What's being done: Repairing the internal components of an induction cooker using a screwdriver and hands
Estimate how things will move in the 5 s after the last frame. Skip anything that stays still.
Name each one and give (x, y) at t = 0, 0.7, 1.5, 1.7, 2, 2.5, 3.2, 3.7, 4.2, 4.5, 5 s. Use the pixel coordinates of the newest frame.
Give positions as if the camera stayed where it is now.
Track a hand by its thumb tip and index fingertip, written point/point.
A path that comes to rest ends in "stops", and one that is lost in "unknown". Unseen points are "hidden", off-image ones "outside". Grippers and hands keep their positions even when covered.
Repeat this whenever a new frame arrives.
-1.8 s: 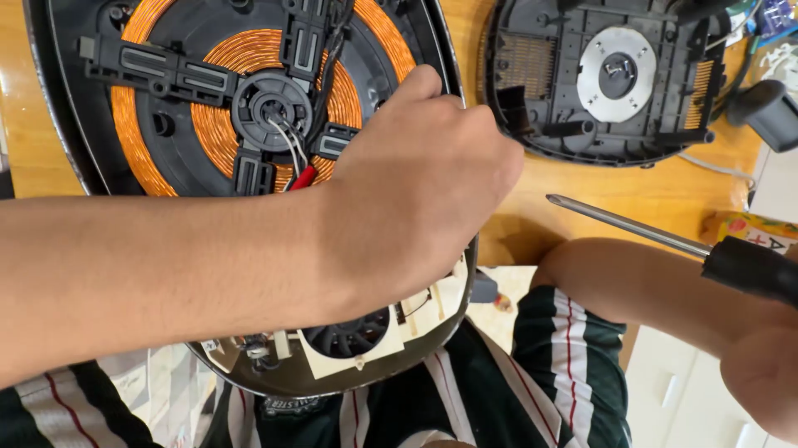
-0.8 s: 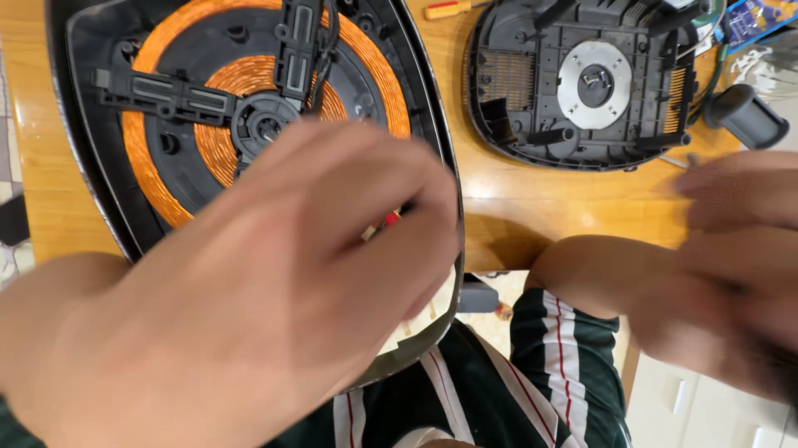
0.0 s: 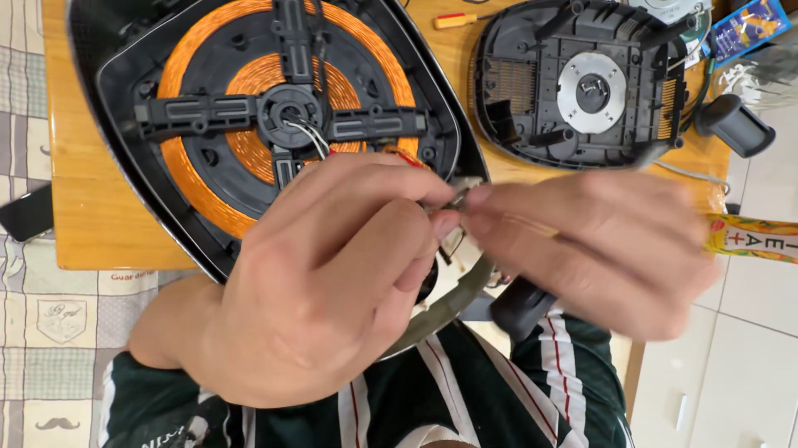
open induction cooker body with copper coil: (293, 137) (294, 156) (311, 170) (320, 152) (341, 131) (332, 114) (338, 115) (338, 101) stops
black-handled screwdriver: (505, 292) hidden hidden (636, 245) (489, 265) (446, 247) (444, 273) (448, 253) (452, 245) stops
left hand: (442, 210)/(407, 250) (171, 253)/(191, 253) (411, 301)/(394, 291) (405, 292)/(395, 281) (391, 272)/(367, 268) (351, 257)/(337, 256) (347, 263)/(330, 268) (401, 239)/(358, 255) (392, 227)/(378, 237) (393, 223)/(385, 233) (392, 223)/(386, 234)
right hand: (499, 251)/(484, 216) (596, 95)/(611, 92) unknown

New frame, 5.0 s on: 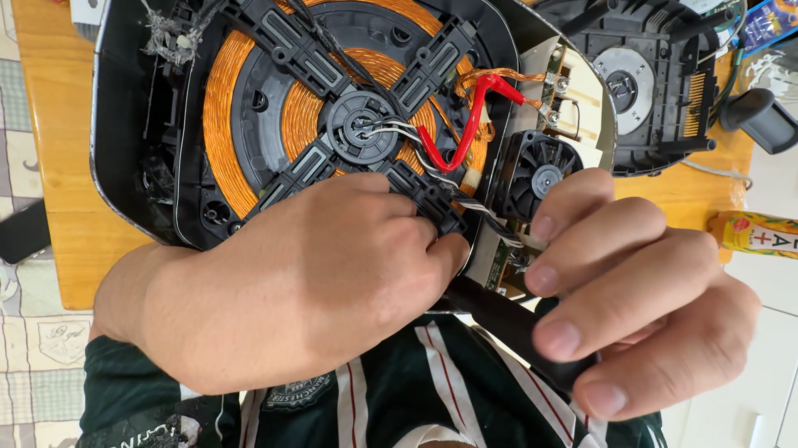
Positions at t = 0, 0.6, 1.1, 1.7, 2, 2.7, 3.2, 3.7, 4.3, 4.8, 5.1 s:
right hand: (586, 388)/(596, 403) (605, 373)/(603, 386) (583, 391)/(604, 388) (587, 380)/(605, 394) (582, 393)/(606, 395) (615, 377)/(606, 388) (601, 382)/(609, 401) (619, 386)/(608, 392) (570, 388)/(599, 397) (561, 416)/(596, 410) (574, 407)/(596, 408)

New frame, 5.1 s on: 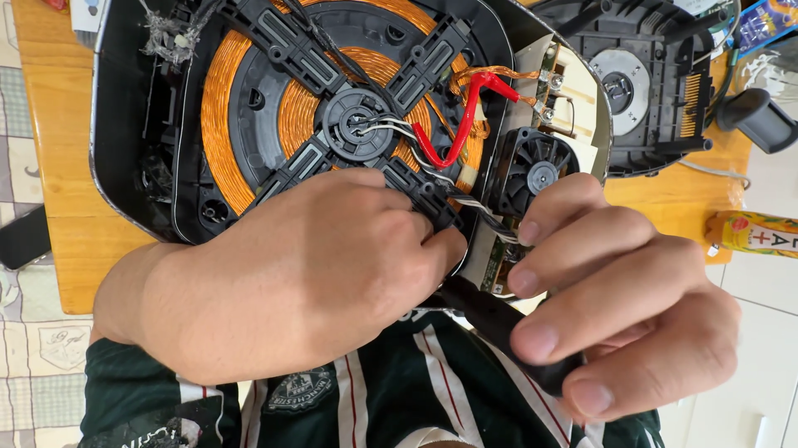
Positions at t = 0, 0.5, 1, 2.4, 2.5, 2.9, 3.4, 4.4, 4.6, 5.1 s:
right hand: (568, 400)/(590, 401) (546, 398)/(586, 396) (548, 403)/(591, 396) (567, 387)/(587, 400) (579, 377)/(588, 401) (567, 382)/(586, 400) (591, 377)/(590, 399) (589, 382)/(595, 401) (594, 373)/(588, 394) (609, 386)/(590, 393)

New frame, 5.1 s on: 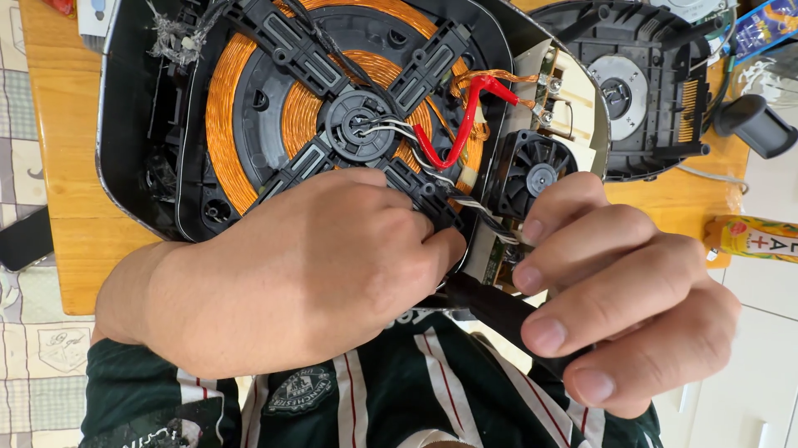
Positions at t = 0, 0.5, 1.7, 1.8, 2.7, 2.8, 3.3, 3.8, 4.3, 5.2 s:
right hand: (608, 383)/(589, 390) (594, 370)/(586, 388) (577, 373)/(594, 393) (595, 370)/(589, 386) (589, 372)/(592, 383) (608, 371)/(593, 377) (604, 376)/(595, 381) (609, 372)/(594, 376) (605, 372)/(592, 381) (550, 370)/(591, 385)

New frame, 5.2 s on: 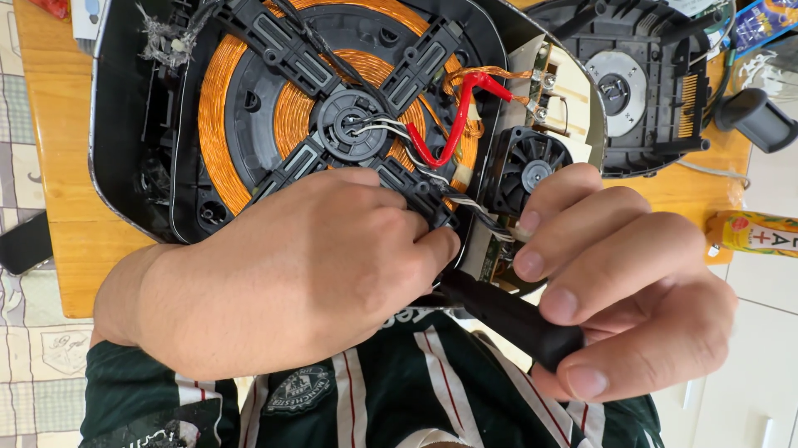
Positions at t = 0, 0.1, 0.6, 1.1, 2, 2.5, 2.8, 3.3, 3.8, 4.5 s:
black-handled screwdriver: (495, 309) (491, 305) (487, 313) (485, 337) (495, 312) stops
left hand: (408, 268)/(403, 271) (412, 266)/(402, 273) (414, 269)/(404, 274) (410, 268)/(396, 277) (400, 268)/(368, 303) (396, 267)/(367, 300) (399, 272)/(367, 302) (399, 267)/(373, 296) stops
right hand: (544, 370)/(585, 385) (591, 364)/(584, 373) (595, 366)/(584, 365) (504, 419)/(576, 411) (490, 370)/(541, 384) (552, 378)/(564, 370) (548, 385)/(575, 378) (534, 376)/(582, 379) (557, 372)/(578, 380) (567, 388)/(586, 371)

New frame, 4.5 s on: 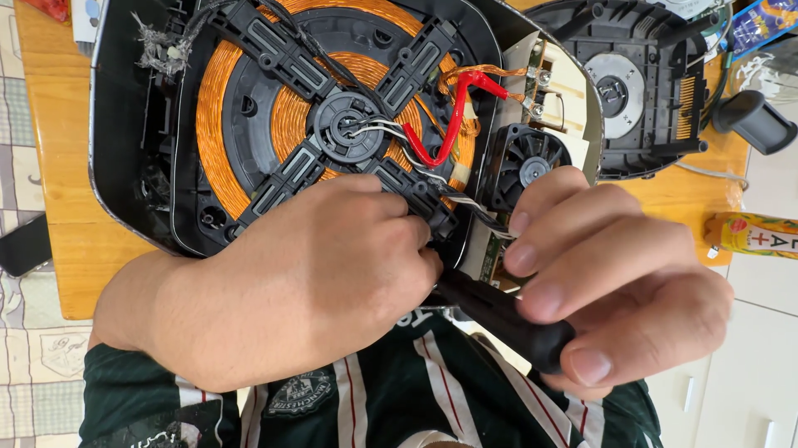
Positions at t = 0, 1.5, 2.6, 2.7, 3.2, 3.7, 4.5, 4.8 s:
black-handled screwdriver: (491, 307) (490, 308) (493, 304) (494, 305) (498, 297) (501, 297) stops
left hand: (404, 266)/(375, 294) (408, 267)/(376, 295) (406, 264)/(377, 294) (405, 264)/(378, 294) (407, 263)/(382, 290) (410, 261)/(406, 272) (408, 262)/(413, 271) (409, 262)/(416, 268)
right hand: (566, 383)/(584, 365) (578, 370)/(578, 372) (536, 368)/(583, 359) (557, 374)/(583, 360) (594, 361)/(594, 354) (593, 359)/(594, 351) (559, 369)/(590, 360) (592, 364)/(595, 354)

